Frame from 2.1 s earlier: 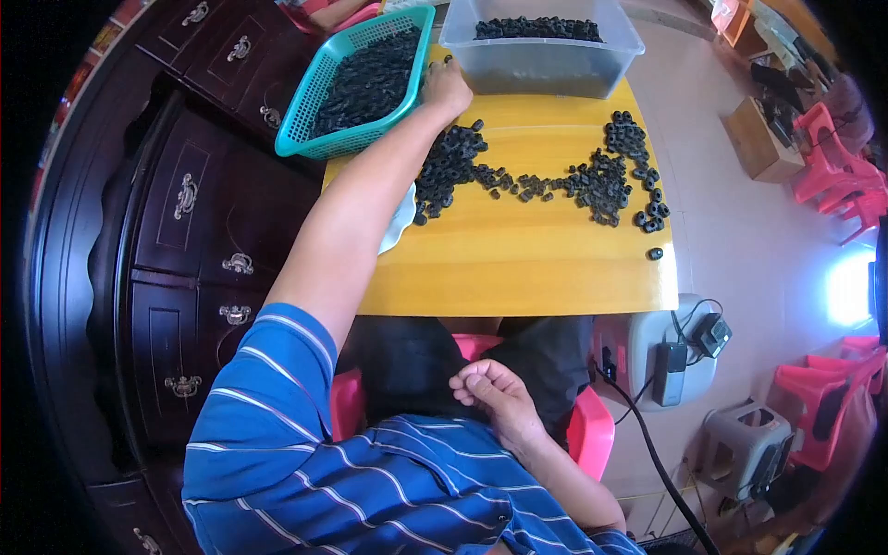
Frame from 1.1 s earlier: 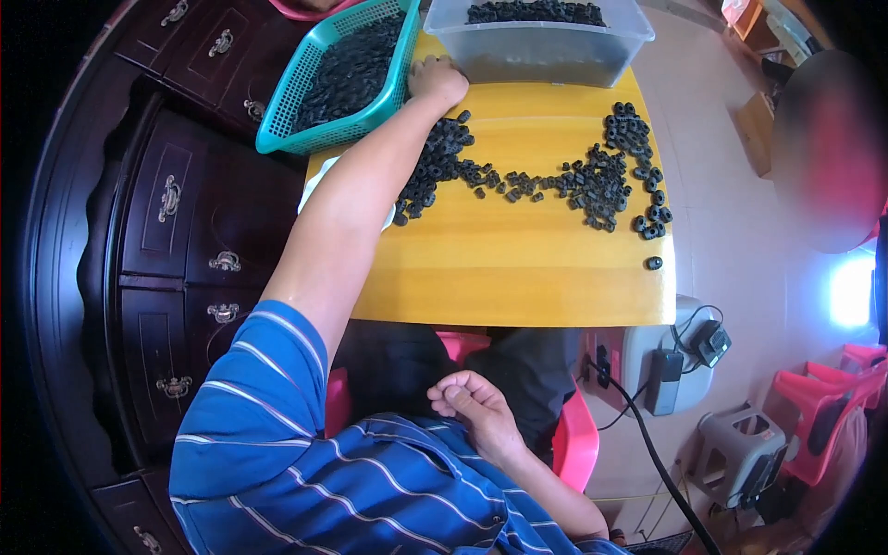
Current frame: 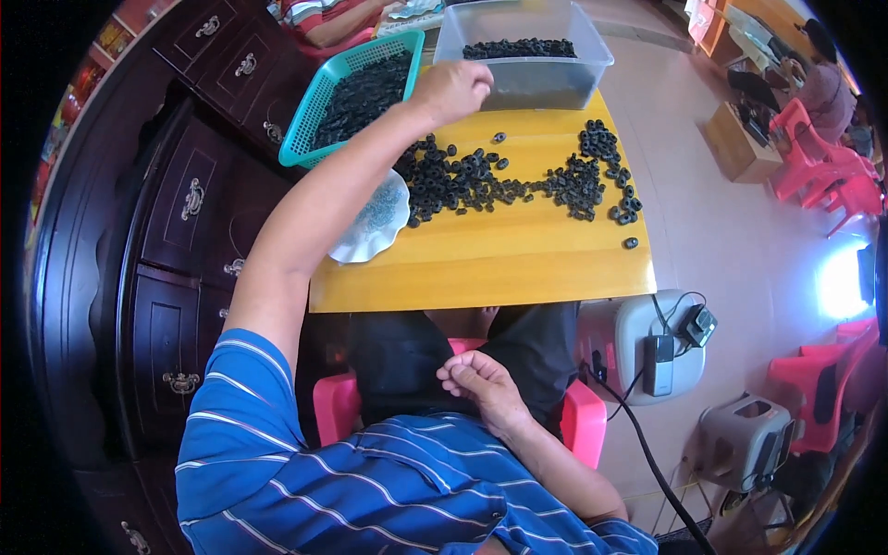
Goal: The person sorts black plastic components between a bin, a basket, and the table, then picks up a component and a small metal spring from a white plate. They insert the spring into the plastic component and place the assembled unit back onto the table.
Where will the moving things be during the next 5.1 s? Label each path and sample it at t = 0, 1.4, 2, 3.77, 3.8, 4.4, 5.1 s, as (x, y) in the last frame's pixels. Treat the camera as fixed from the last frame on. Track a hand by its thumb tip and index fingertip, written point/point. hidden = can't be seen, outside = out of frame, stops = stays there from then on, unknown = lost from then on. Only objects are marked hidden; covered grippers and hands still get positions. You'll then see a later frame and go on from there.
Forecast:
clear plastic bin: (524, 53) (490, 59) (488, 67) stops
left hand: (486, 89)/(488, 82) (506, 115)/(508, 107) (543, 125)/(537, 121) (541, 145)/(554, 139) (544, 152)/(559, 143) (478, 303)/(494, 282) (457, 288)/(458, 283)
right hand: (458, 365)/(447, 364) (461, 367)/(450, 366) (466, 366)/(455, 366) (476, 361)/(465, 361) (477, 360)/(467, 360) (496, 314)/(475, 312) (489, 279)/(483, 290)

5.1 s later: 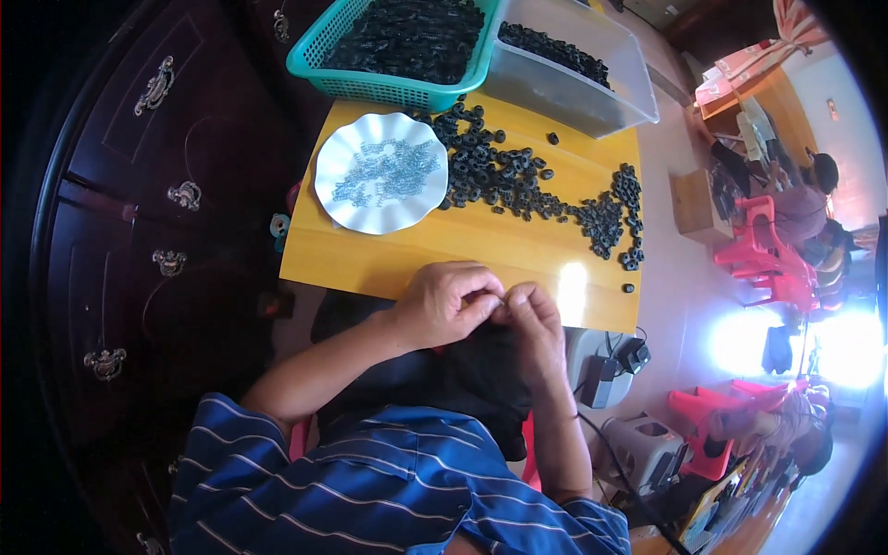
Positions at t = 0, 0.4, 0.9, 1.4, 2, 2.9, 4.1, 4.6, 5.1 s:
black oval plastic housing: hidden hidden hidden (518, 275) (507, 288) (508, 295) (510, 293) (510, 296) (500, 296)
small metal spring: (502, 298) (495, 294) (486, 288) (477, 282) (500, 291) hidden hidden hidden hidden
left hand: (492, 297)/(495, 292) (471, 294)/(470, 294) (468, 292)/(467, 290) (468, 282)/(468, 276) (491, 293)/(492, 288) (500, 221)/(502, 205) (498, 288)/(497, 284) (504, 291)/(503, 287) (494, 297)/(492, 295)
right hand: (521, 294)/(509, 301) (565, 180)/(567, 170) (551, 175)/(563, 175) (528, 273)/(518, 263) (519, 288)/(511, 280) (520, 293)/(510, 288) (521, 292)/(511, 287) (521, 294)/(513, 293) (501, 300)/(502, 298)

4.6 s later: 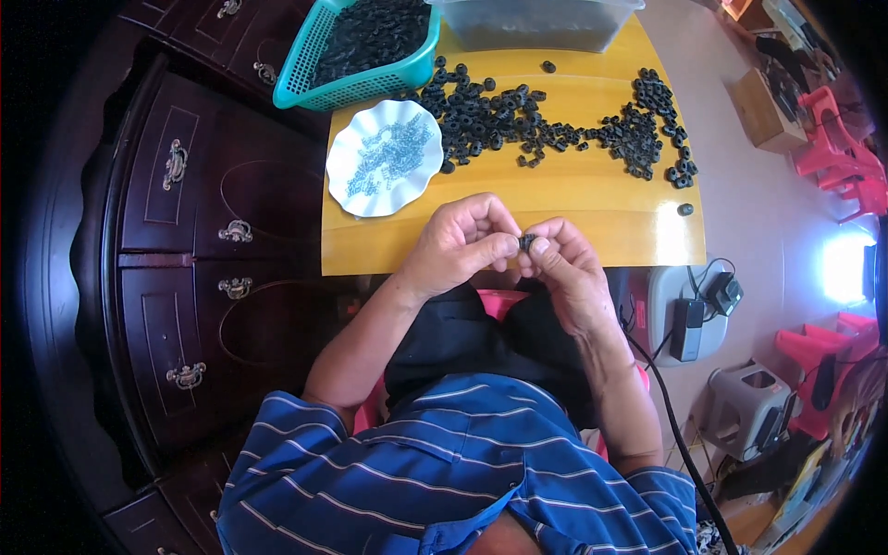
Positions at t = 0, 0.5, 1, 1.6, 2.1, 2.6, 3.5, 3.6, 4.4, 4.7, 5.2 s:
black oval plastic housing: (527, 243) (523, 246) (545, 229) (546, 235) (535, 223) hidden hidden hidden hidden hidden hidden
small black plastic plunger: (520, 243) (519, 245) (538, 219) hidden hidden hidden hidden hidden hidden hidden hidden
left hand: (512, 239)/(513, 235) (512, 248)/(510, 247) (533, 246)/(531, 204) (540, 239)/(549, 215) (527, 230)/(536, 199) (386, 40)/(383, 14) (473, 72)/(469, 71) (473, 65)/(474, 65) (550, 88)/(536, 54) (511, 83)/(485, 57) (651, 128)/(654, 92)
right hand: (537, 238)/(531, 240) (525, 250)/(526, 248) (555, 228)/(546, 227) (558, 231)/(549, 231) (552, 231)/(542, 229) (540, 237)/(531, 236) stops

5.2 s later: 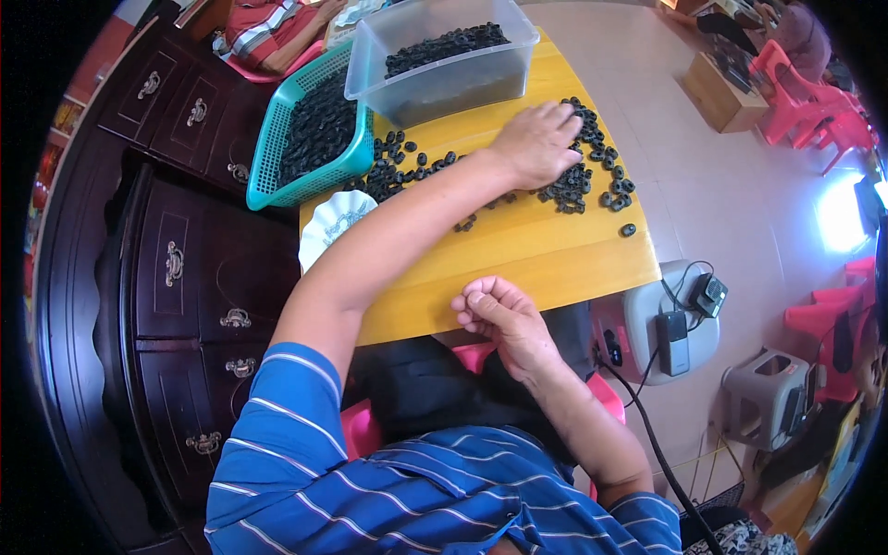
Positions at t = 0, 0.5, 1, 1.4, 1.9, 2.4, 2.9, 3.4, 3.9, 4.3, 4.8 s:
white scalloped plate of springs: (337, 229) (337, 229) (337, 229) (337, 229) (337, 229) (337, 229) (345, 243) (341, 245) stops
left hand: (579, 157)/(575, 119) (598, 138)/(576, 119) (475, 52)/(457, 19) (449, 81)/(437, 80) (455, 89)/(445, 86) (376, 191)/(375, 184) (338, 266)/(330, 240) (346, 261)/(333, 227) (346, 258)/(339, 241) (353, 257)/(345, 241) (342, 253)/(340, 245)

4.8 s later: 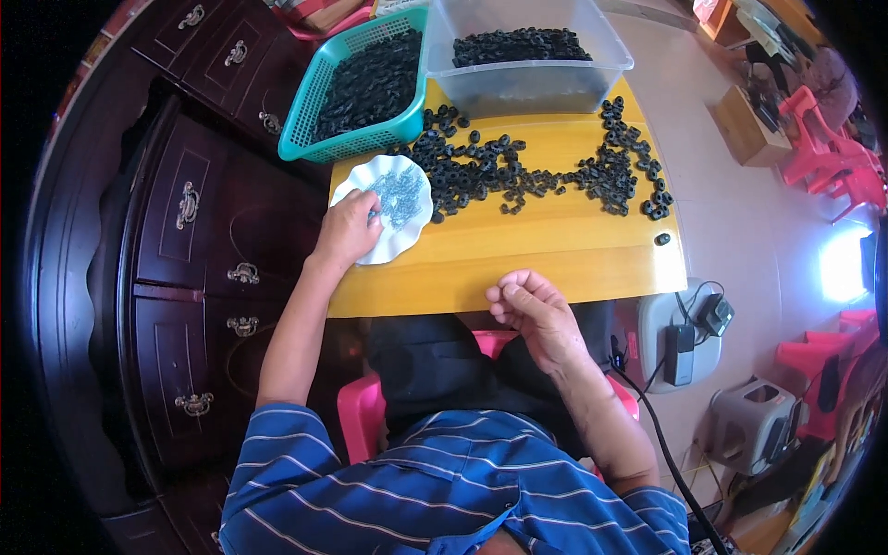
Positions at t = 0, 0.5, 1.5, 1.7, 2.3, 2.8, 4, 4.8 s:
tangled clump of metal springs: (373, 214) (374, 215) (383, 148) (413, 83) hidden hidden hidden hidden
left hand: (375, 218)/(374, 209) (377, 221)/(376, 211) (381, 156)/(382, 144) (412, 94)/(415, 77) (473, 192)/(474, 184) (488, 280)/(489, 277) (495, 283)/(492, 283) (497, 288)/(493, 287)
right hand: (513, 284)/(504, 285) (516, 191)/(519, 171) (488, 230)/(494, 203) (496, 271)/(499, 245) (515, 273)/(523, 246) (548, 145)/(551, 130) (586, 142)/(594, 116) (547, 124)/(558, 121)

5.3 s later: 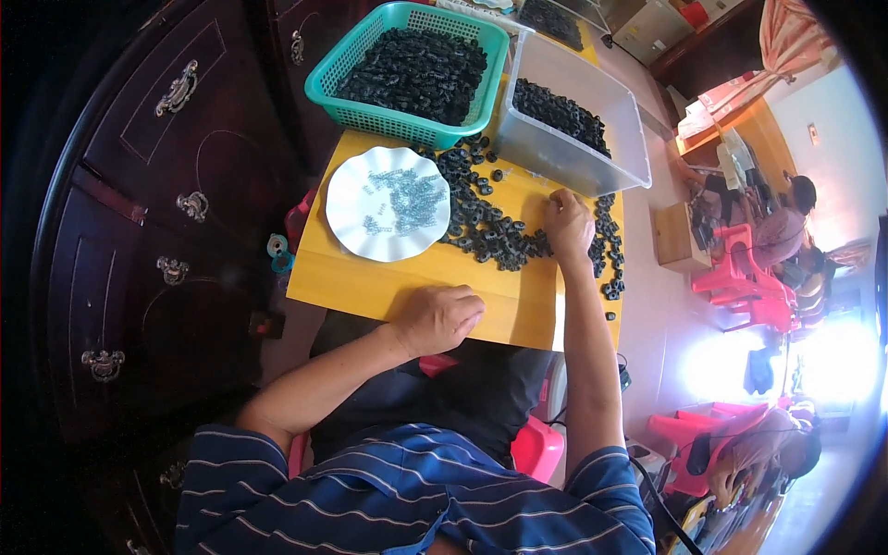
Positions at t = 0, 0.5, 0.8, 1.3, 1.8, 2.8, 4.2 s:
left hand: (477, 316)/(476, 314) (478, 317)/(475, 314) (476, 317)/(474, 315) (477, 317)/(474, 316) (477, 318)/(476, 316) (479, 318)/(474, 318) (459, 309)/(459, 306)
right hand: (556, 203)/(557, 200) (553, 201)/(557, 202) (609, 179)/(612, 179) (553, 193)/(557, 181) (532, 184)/(538, 182) (579, 209)/(585, 198) (596, 363)/(594, 358)

